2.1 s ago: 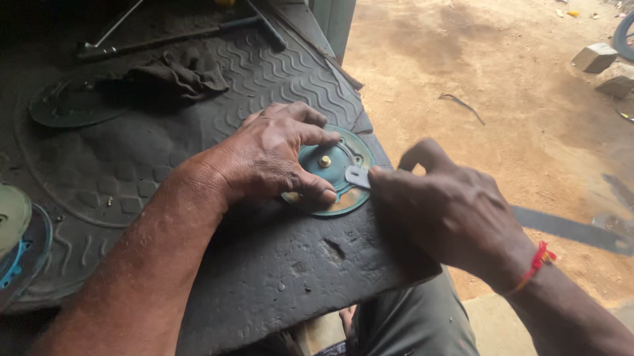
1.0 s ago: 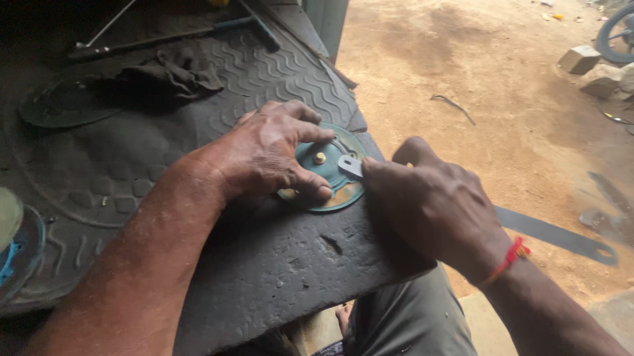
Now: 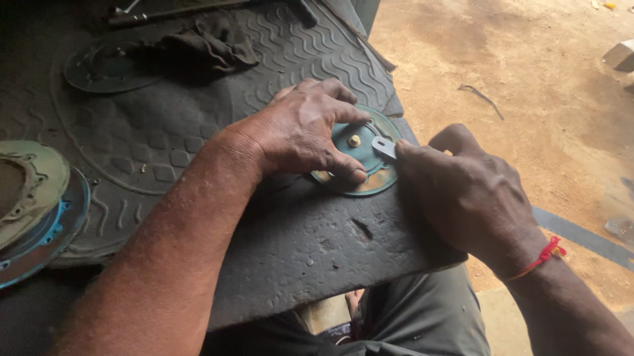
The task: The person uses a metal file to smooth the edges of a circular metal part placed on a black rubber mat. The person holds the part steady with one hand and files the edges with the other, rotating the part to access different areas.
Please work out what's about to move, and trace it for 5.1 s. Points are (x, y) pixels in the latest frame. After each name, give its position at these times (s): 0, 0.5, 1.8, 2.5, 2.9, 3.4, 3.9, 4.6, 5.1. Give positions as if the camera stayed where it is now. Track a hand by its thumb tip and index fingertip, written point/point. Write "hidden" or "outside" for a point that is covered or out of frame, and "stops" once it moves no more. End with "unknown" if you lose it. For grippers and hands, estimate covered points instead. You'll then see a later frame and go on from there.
long flat metal file blade: (537, 217) (533, 219) (533, 217) (533, 219) (545, 223) (551, 210) (541, 194) (515, 169) (569, 197)
left hand: (359, 188)/(363, 115) (361, 188)/(363, 117) (366, 188)/(362, 113) (363, 183)/(353, 111) (363, 178)/(354, 111) (357, 179)/(355, 113) (356, 179)/(353, 110) (351, 180)/(352, 116) (356, 185)/(350, 105)
right hand: (415, 172)/(402, 155) (412, 171)/(398, 155) (412, 172)/(398, 153) (413, 173)/(398, 155) (417, 180)/(409, 163) (404, 174)/(393, 156) (403, 163)/(389, 150) (393, 154)/(373, 150) (428, 171)/(412, 165)

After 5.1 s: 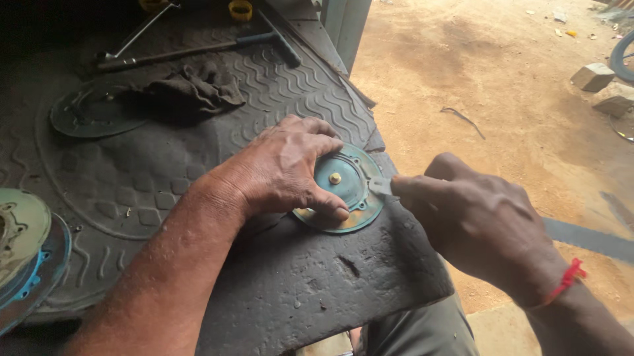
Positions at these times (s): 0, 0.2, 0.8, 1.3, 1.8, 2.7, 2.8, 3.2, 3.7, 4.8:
long flat metal file blade: (547, 228) (524, 211) (489, 177) (508, 173) (466, 152) (452, 129) (453, 120) (440, 106) (429, 92) (467, 110)
left hand: (344, 220)/(336, 141) (338, 221)/(336, 145) (336, 220)/(335, 146) (326, 221)/(318, 143) (317, 209)/(316, 134) (308, 217)/(305, 139) (307, 220)/(305, 140) stops
right hand: (413, 203)/(398, 197) (401, 190)/(386, 183) (380, 162)/(364, 167) (368, 163)/(357, 161) (362, 158)/(350, 154) (350, 152)/(344, 151) (346, 154)/(341, 153) (334, 155)/(332, 155) (319, 155)/(325, 161) (356, 152)/(350, 152)

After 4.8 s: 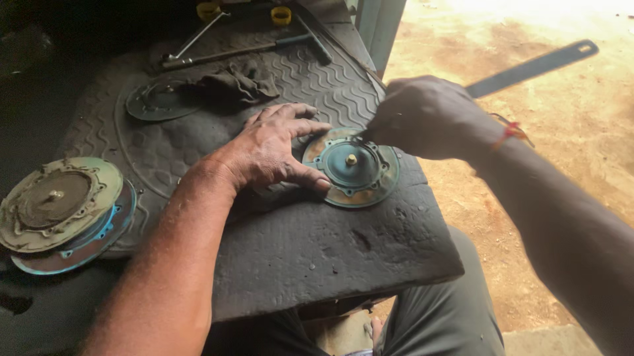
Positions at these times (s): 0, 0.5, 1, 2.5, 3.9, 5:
teal round metal plate with brass stud and rusty rim: (351, 167) (349, 168) (351, 166) (347, 164) (332, 143) (329, 145)
long flat metal file blade: (475, 90) (444, 79) (475, 102) (511, 152) (491, 143) (492, 169)
left hand: (321, 197)/(325, 125) (319, 191)/(326, 126) (319, 192)/(324, 123) (338, 190)/(350, 140) (340, 163)/(336, 119) (337, 175)/(330, 120)
right hand: (367, 134)/(362, 134) (344, 142)/(354, 140) (360, 163)/(360, 169) (388, 165)/(383, 164) (386, 134)/(377, 129) (382, 160)/(372, 157)

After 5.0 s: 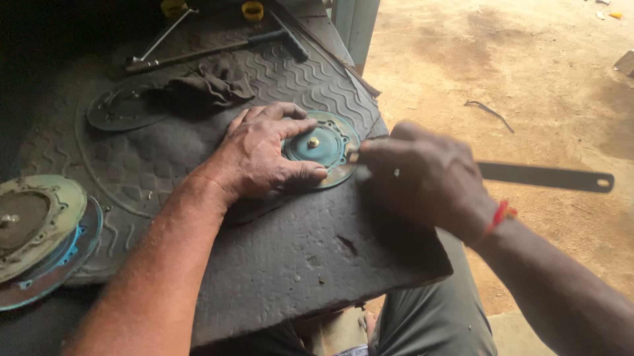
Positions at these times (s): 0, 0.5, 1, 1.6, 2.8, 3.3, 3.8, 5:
teal round metal plate with brass stud and rusty rim: (314, 149) (313, 149) (313, 151) (314, 153) (314, 151) (317, 157) (331, 160) (331, 160)
long flat metal file blade: (481, 171) (477, 172) (442, 96) (321, 73) (324, 80) (324, 80) (324, 80) (441, 46)
dark dirty cloth rag: (210, 86) (210, 86) (210, 86) (194, 89) (334, 139) (363, 132) (320, 105) (178, 132)
left hand: (323, 181)/(314, 124) (322, 181)/(314, 124) (325, 182)/(317, 124) (324, 187)/(314, 125) (309, 191)/(288, 117) (309, 198)/(285, 111) (312, 197)/(277, 109) (308, 149)/(298, 108)
right hand: (369, 164)/(358, 161) (360, 162)/(346, 156) (335, 98)/(324, 94) (211, 96)/(204, 78) (343, 155)/(320, 151) (369, 105)/(344, 109) (321, 95)/(344, 89) outside

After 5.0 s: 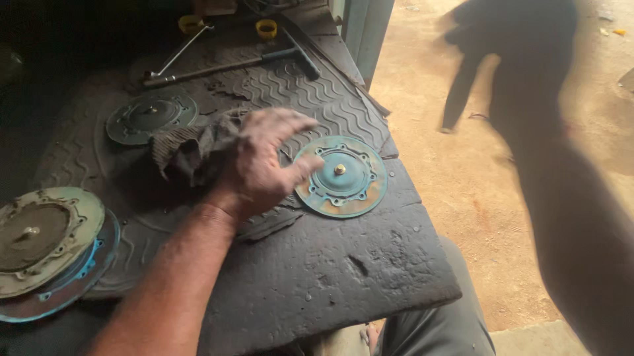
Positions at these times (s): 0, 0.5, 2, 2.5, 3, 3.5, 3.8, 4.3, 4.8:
long flat metal file blade: (466, 74) (472, 94) (482, 221) (475, 197) (454, 170) (445, 156) (458, 204) (467, 183) (467, 201)
left hand: (322, 165)/(314, 124) (335, 205)/(327, 146) (336, 207)/(330, 143) (336, 210)/(324, 137) (341, 213)/(328, 140) (342, 217)/(325, 144) (340, 215)/(326, 142) (342, 210)/(326, 139) (336, 212)/(324, 140)
right hand: (460, 6)/outside (418, 134)/(421, 124) (379, 187)/(386, 185) (377, 178)/(382, 168) (372, 182)/(374, 168) (368, 178)/(365, 167) (364, 183)/(369, 181) (375, 187)/(377, 175) (363, 185)/(364, 178)

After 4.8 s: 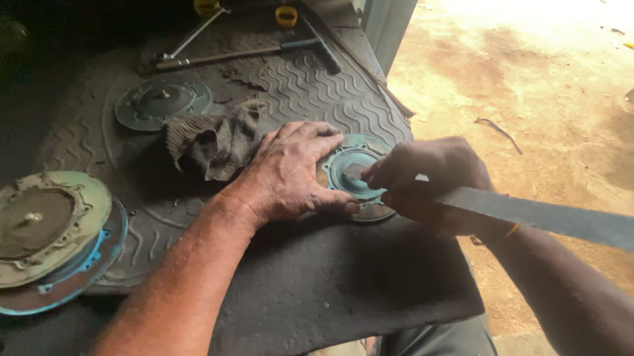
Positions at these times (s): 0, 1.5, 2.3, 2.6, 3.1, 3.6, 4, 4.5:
long flat metal file blade: (510, 209) (502, 206) (513, 145) (515, 132) (505, 139) (494, 146) (502, 161) (536, 158)
left hand: (351, 210)/(339, 134) (348, 206)/(332, 129) (346, 212)/(332, 132) (347, 220)/(332, 127) (347, 218)/(333, 128) (344, 223)/(334, 127) (343, 218)/(331, 124) (337, 217)/(327, 126)
right hand: (382, 183)/(384, 176) (386, 178)/(390, 176) (391, 149)/(382, 140) (397, 140)/(393, 130) (385, 156)/(372, 144) (373, 155)/(366, 152) (386, 170)/(379, 166) (422, 168)/(413, 166)

